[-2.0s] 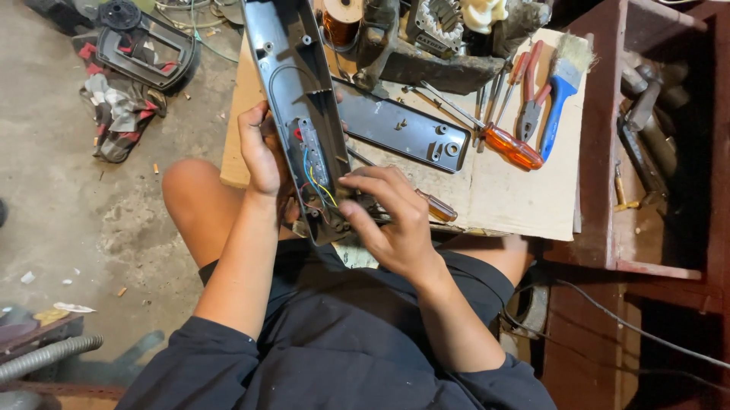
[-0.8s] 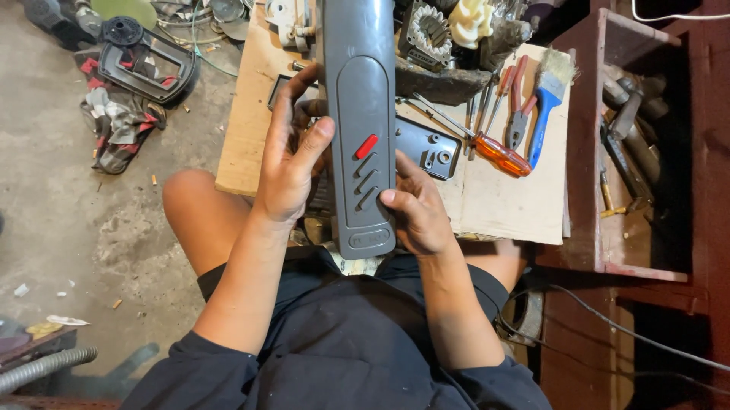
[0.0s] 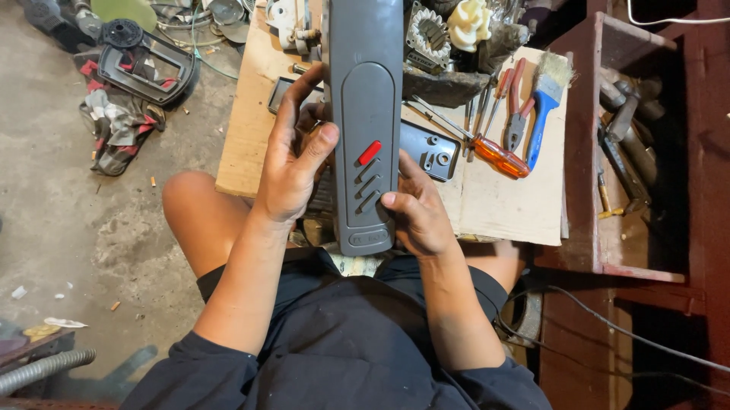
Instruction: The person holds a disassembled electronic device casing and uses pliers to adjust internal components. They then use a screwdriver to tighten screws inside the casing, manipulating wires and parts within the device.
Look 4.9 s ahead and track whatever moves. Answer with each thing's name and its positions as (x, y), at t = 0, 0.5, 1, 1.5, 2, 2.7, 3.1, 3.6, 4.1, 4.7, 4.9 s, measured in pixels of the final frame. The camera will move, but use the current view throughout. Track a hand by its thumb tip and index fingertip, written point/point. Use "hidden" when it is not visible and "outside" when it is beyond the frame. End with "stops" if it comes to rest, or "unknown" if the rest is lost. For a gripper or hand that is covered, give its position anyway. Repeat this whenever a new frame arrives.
long grey plastic fan casing: (366, 105) (369, 102) (331, 94) (329, 94) (328, 96) (328, 94) (329, 96) (334, 98) (333, 99) (327, 97) (328, 96)
push-button switch assembly with wires: (368, 173) (367, 170) (346, 155) (346, 158) (386, 153) (371, 176) (377, 170) (348, 163) (357, 179) (336, 160) (336, 159)
left hand: (330, 127)/(319, 70) (335, 127)/(328, 71) (338, 155)/(342, 138) (326, 148)/(331, 151) (323, 139)/(337, 150) (317, 134)/(332, 148) (309, 137)/(324, 119) (316, 131)/(342, 140) (313, 125)/(337, 137) (309, 141)/(337, 122) (311, 134)/(340, 115)
right hand: (381, 195)/(379, 147) (381, 194)/(384, 141) (357, 185)/(367, 143) (352, 190)/(358, 152) (401, 174)/(395, 137) (386, 180)/(380, 155) (383, 185)/(409, 158) (342, 169)/(345, 143) (368, 168)/(374, 141) (339, 153)/(345, 149) (339, 153)/(345, 149)

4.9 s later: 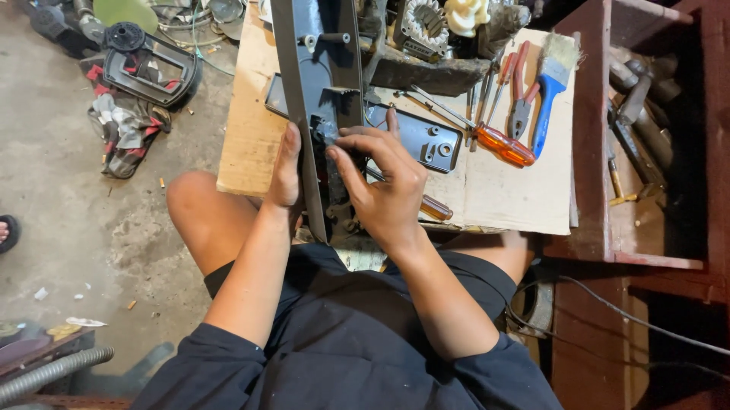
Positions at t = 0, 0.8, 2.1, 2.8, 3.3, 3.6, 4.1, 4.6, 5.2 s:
long grey plastic fan casing: (321, 89) (320, 90) (322, 92) (324, 91) (315, 87) (317, 88) (327, 94) (309, 92) (275, 65)
push-button switch assembly with wires: (328, 154) (328, 154) (337, 156) (337, 153) (324, 154) (327, 153) (331, 154) (327, 146) (302, 133)
left hand: (305, 129)/(334, 108) (309, 128)/(335, 107) (298, 131)/(333, 110) (305, 133)/(340, 117) (294, 113)/(340, 100) (289, 119)/(335, 122) (291, 117)/(362, 109) (331, 153)/(336, 114) (323, 137)/(308, 91)
right hand: (331, 147)/(337, 143) (329, 151)/(335, 143) (336, 154)/(347, 138) (329, 154)/(340, 136) (337, 177)/(327, 140) (336, 185)/(332, 144) (349, 174)/(337, 141) (374, 165)/(361, 144) (418, 131)/(415, 120)

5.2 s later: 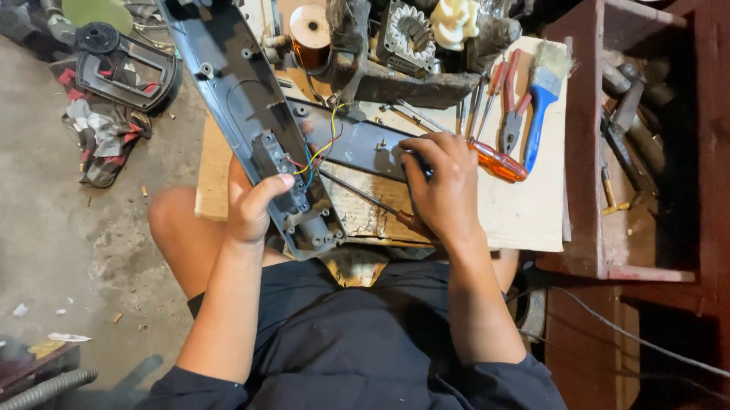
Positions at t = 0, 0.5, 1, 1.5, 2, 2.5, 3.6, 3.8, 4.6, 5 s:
long grey plastic fan casing: (245, 100) (289, 107) (329, 124) (323, 140) stops
push-button switch assembly with wires: (278, 171) (302, 182) (329, 200) (328, 212) (327, 214) (332, 215) (336, 219) (335, 217) (339, 219) (335, 215)
small metal screw: hidden hidden (373, 161) (328, 189) (323, 187) (330, 188) hidden hidden hidden hidden
left hand: (301, 175)/(284, 125) (305, 191)/(293, 141) (332, 206)/(322, 144) (339, 218)/(316, 155) (338, 218)/(315, 155) (341, 223)/(323, 159) (341, 225)/(330, 166) (342, 226)/(331, 168) (344, 226)/(333, 167) (342, 222)/(326, 171)
right hand: (405, 158)/(401, 147) (388, 150)/(386, 145) (375, 170)/(381, 161) (335, 190)/(333, 186) (331, 187)/(329, 184) (335, 185)/(342, 185) (337, 188)/(348, 183) (337, 190)/(349, 194) (342, 192)/(345, 185) (338, 192)/(345, 191)

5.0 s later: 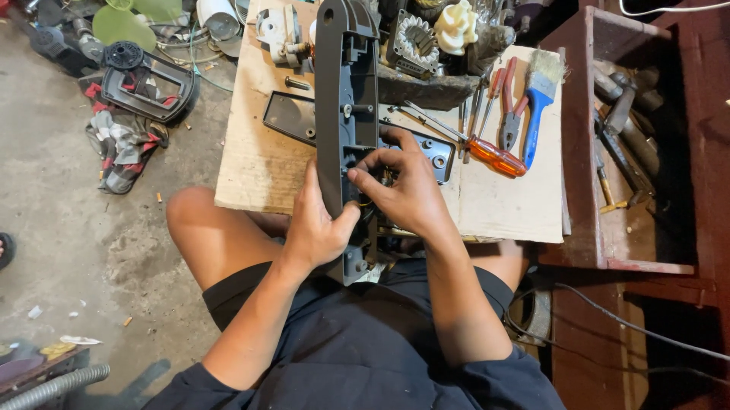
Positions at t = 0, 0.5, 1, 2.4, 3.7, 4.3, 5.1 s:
long grey plastic fan casing: (344, 128) (347, 129) (346, 128) (345, 129) (319, 123) stops
push-button switch assembly with wires: (350, 195) (354, 196) (351, 196) (352, 195) (323, 182) stops
long screwdriver with amber-brown handle: hidden hidden hidden hidden (463, 187) (431, 181) (427, 179)
left hand: (356, 201)/(342, 155) (359, 201)/(339, 150) (358, 202)/(341, 153) (357, 202)/(340, 147) (327, 190)/(298, 116) (316, 185)/(290, 116) (316, 190)/(288, 119)
right hand: (354, 172)/(360, 172) (357, 171)/(358, 167) (356, 168)/(361, 171) (371, 161)/(381, 159) (477, 198)/(480, 183) (458, 190)/(459, 175) (462, 175)/(460, 184)

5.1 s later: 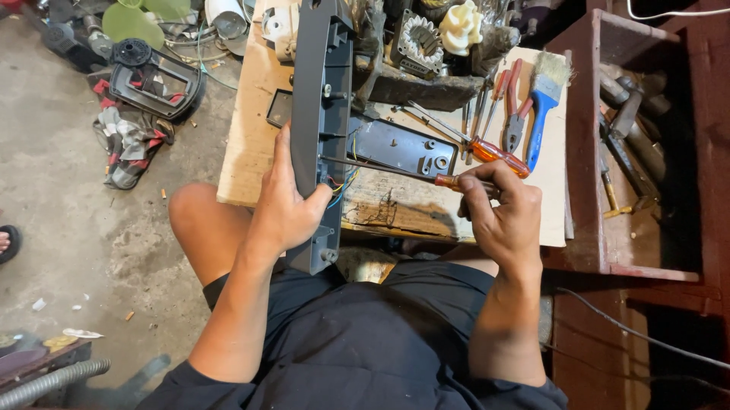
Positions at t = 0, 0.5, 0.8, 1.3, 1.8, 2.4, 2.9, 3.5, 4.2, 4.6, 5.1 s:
long grey plastic fan casing: (319, 120) (319, 120) (319, 121) (318, 120) (319, 120) (320, 120) (316, 121) (280, 101) (243, 104) (226, 119) (226, 123)
push-button switch assembly with wires: (323, 179) (323, 179) (323, 179) (322, 179) (323, 179) (324, 179) (319, 180) (300, 159) (304, 157) (311, 160) (314, 161)
long screwdriver with amber-brown handle: (428, 179) (427, 178) (427, 178) (427, 177) (428, 172) (428, 173) (448, 169) (393, 150) (354, 172) (359, 170) (362, 165)
left hand: (316, 188)/(290, 116) (316, 187)/(289, 117) (315, 185)/(289, 114) (315, 187)/(289, 116) (317, 187)/(290, 117) (320, 188)/(294, 116) (327, 187)/(297, 118) (258, 133)/(261, 94) (291, 169)/(242, 131) (321, 167)/(275, 132) (315, 180)/(278, 144)
right hand: (463, 176)/(461, 184) (453, 191)/(469, 169) (449, 190)/(463, 169) (463, 174)/(466, 171) (442, 180)/(455, 165) (444, 179)/(460, 162) (468, 165)/(485, 161) (399, 155)/(391, 144) (349, 175)/(348, 168) (353, 174)/(350, 164) (363, 174)/(358, 163)

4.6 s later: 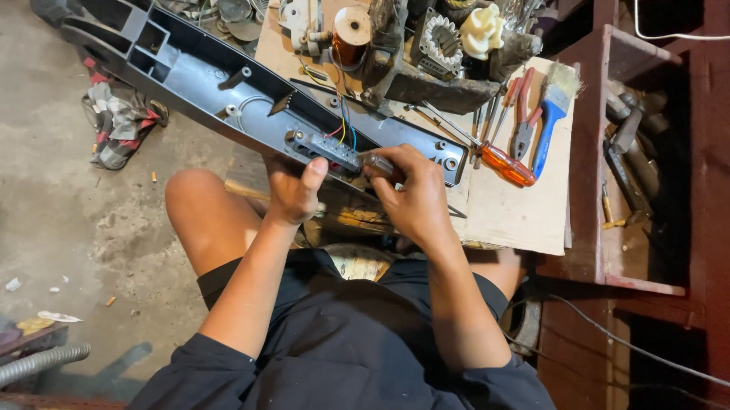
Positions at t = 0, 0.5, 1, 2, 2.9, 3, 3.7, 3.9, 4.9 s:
long grey plastic fan casing: (242, 102) (239, 107) (241, 104) (242, 100) (240, 98) (240, 98) (241, 98) (250, 96) (266, 92)
long screwdriver with amber-brown handle: (376, 165) (380, 161) (372, 159) (370, 160) (366, 164) (366, 164) (368, 164) (436, 140) (359, 172)
left hand: (335, 160)/(291, 120) (326, 172)/(290, 133) (324, 176)/(296, 140) (322, 168)/(300, 131) (320, 169)/(298, 135) (320, 163)/(301, 123) (321, 162)/(290, 119) (318, 151)/(292, 109) (313, 154)/(285, 106)
right hand: (370, 169)/(367, 159) (381, 170)/(377, 158) (371, 171)/(370, 165) (368, 170)/(367, 166) (368, 174)/(371, 165) (368, 172)/(370, 165) (368, 176)/(368, 158) (424, 153)/(421, 133) (345, 192)/(365, 192)

